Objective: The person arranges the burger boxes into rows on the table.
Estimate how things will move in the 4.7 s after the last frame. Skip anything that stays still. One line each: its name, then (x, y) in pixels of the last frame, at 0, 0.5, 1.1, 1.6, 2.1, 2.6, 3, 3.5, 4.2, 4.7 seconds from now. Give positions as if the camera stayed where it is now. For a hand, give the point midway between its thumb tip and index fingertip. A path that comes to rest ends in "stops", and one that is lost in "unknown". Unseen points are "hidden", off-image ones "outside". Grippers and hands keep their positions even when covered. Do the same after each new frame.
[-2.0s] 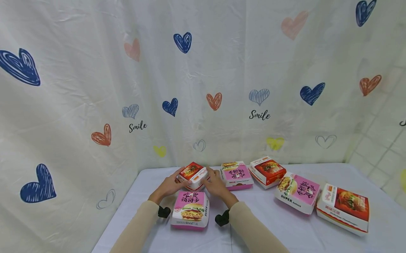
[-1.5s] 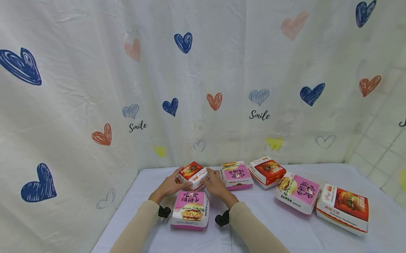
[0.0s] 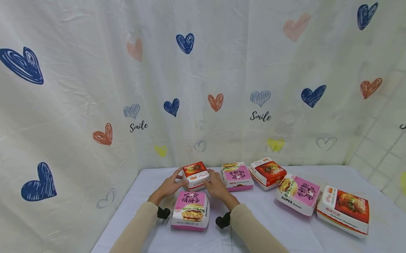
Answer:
right hand: (211, 175) (211, 176) (212, 176) (211, 176) (211, 177) (212, 176) (212, 176) (212, 176) (213, 182) (226, 182)

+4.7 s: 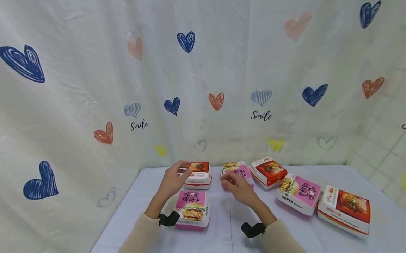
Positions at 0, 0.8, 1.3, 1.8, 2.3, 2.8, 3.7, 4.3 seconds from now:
left hand: (196, 168) (236, 169) (239, 176) (239, 179) stops
right hand: (227, 182) (255, 173) (255, 175) (253, 176) (254, 176) (256, 177) stops

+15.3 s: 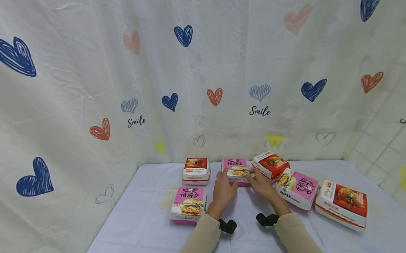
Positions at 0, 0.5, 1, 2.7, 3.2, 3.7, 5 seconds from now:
red and white burger box: (342, 204) (342, 204) (342, 204) (342, 204) (344, 209) (351, 226) (291, 235)
right hand: (254, 175) (253, 175) (255, 175) (354, 187) (357, 197) (354, 211) (298, 219)

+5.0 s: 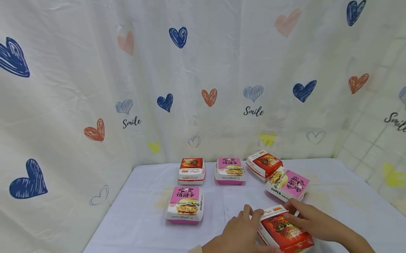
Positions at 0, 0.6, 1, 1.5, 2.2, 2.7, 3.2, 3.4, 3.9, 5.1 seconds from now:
red and white burger box: (284, 231) (253, 217) (244, 211) (240, 207) (238, 205) (237, 204) (236, 205) stops
left hand: (279, 232) (252, 217) (242, 211) (239, 209) (234, 207) (233, 205) (233, 204) (232, 204) (232, 204) (235, 204)
right hand: (291, 215) (260, 201) (248, 194) (245, 191) (246, 191) (247, 192) (248, 193) (248, 193) (247, 195) (249, 197)

